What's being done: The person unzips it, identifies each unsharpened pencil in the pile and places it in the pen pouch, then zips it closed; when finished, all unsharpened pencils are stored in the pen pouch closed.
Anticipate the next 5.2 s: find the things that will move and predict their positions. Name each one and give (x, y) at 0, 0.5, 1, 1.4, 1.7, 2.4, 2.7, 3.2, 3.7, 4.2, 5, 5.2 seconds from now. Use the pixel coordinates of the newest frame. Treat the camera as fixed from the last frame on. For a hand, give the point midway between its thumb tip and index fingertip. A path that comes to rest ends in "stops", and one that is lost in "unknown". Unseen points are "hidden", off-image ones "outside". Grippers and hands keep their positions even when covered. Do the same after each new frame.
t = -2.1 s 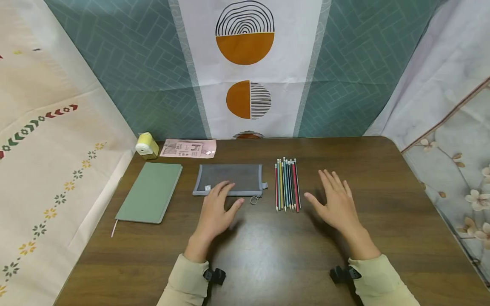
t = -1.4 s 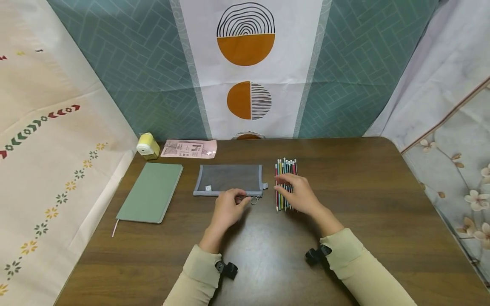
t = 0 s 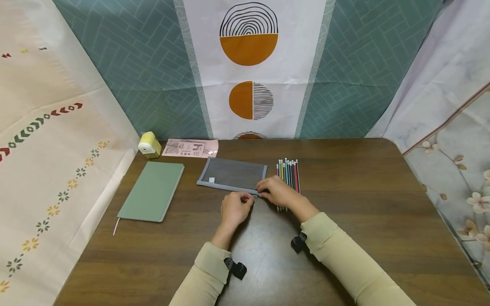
left hand: (251, 199) (244, 198) (239, 196) (231, 196) (221, 195) (201, 195) (194, 194) (187, 195) (184, 196) (196, 190) (212, 193) (214, 197)
right hand: (255, 194) (255, 194) (254, 194) (254, 194) (256, 194) (255, 195) (255, 195) (255, 195) (255, 195) (254, 194) (279, 179) (286, 178)

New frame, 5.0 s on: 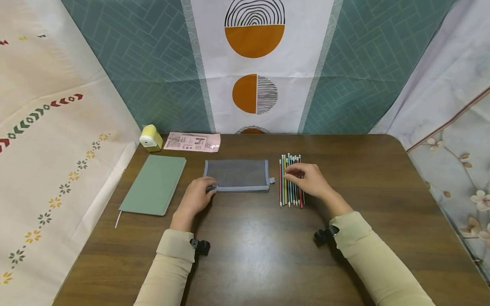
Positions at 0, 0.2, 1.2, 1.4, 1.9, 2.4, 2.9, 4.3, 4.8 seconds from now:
black unsharpened pencil: (302, 179) (302, 179) (302, 179) (302, 179) (304, 179) (311, 178) (314, 179) (291, 181) (280, 180)
left hand: (215, 188) (217, 192) (230, 200) (233, 196) (240, 194) (239, 193) (240, 192) (245, 189) (247, 188)
right hand: (283, 175) (289, 173) (302, 173) (302, 174) (304, 172) (309, 174) (310, 177) (288, 173) (276, 174)

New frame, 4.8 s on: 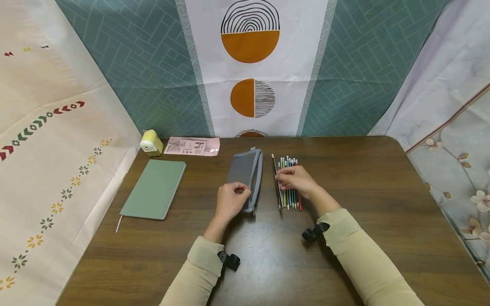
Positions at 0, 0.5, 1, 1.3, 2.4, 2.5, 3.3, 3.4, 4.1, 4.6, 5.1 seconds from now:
black unsharpened pencil: (277, 182) (268, 182) (262, 183) (260, 183) hidden hidden hidden hidden hidden hidden hidden
red unsharpened pencil: (300, 198) (300, 198) (300, 198) (300, 198) (300, 198) (300, 198) (302, 182) (305, 181) (313, 181) (312, 181) (298, 181)
right hand: (274, 176) (265, 177) (260, 174) (258, 175) (273, 170) (278, 170) (298, 178) (300, 179) (306, 181) (305, 178) (290, 177)

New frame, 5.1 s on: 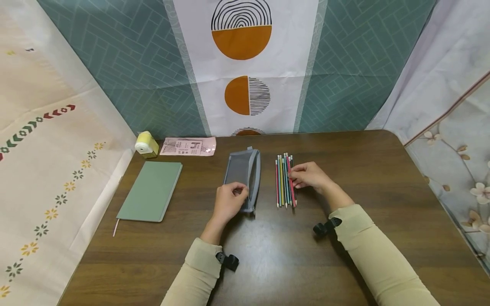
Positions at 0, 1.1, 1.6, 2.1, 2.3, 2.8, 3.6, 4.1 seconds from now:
red unsharpened pencil: (291, 181) (267, 180) (262, 179) (257, 180) (255, 180) (233, 170) stops
right hand: (287, 175) (264, 174) (258, 173) (253, 174) (253, 174) (258, 170) (283, 169) (287, 172)

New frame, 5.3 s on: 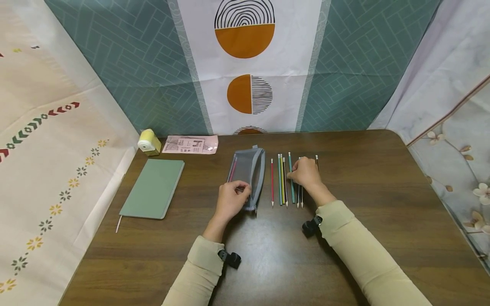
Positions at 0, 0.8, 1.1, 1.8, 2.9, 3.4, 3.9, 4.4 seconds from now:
teal unsharpened pencil: (292, 178) (289, 178) (285, 177) (270, 177) (259, 181) (254, 181) hidden hidden
right hand: (289, 175) (287, 173) (282, 172) (268, 171) (255, 172) (256, 172) (270, 163) (280, 170)

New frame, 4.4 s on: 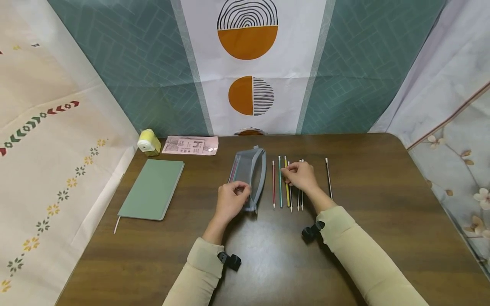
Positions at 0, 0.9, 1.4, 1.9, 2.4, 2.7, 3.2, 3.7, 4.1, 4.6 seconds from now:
yellow unsharpened pencil: (287, 181) (291, 180) (290, 182) (291, 180) (280, 181) (261, 184) (254, 185) hidden hidden hidden
dark sharpened pencil: (291, 189) (300, 196) stops
right hand: (281, 172) (287, 173) (286, 175) (286, 169) (274, 171) (260, 173) (256, 173) (263, 169) (276, 170) (279, 174)

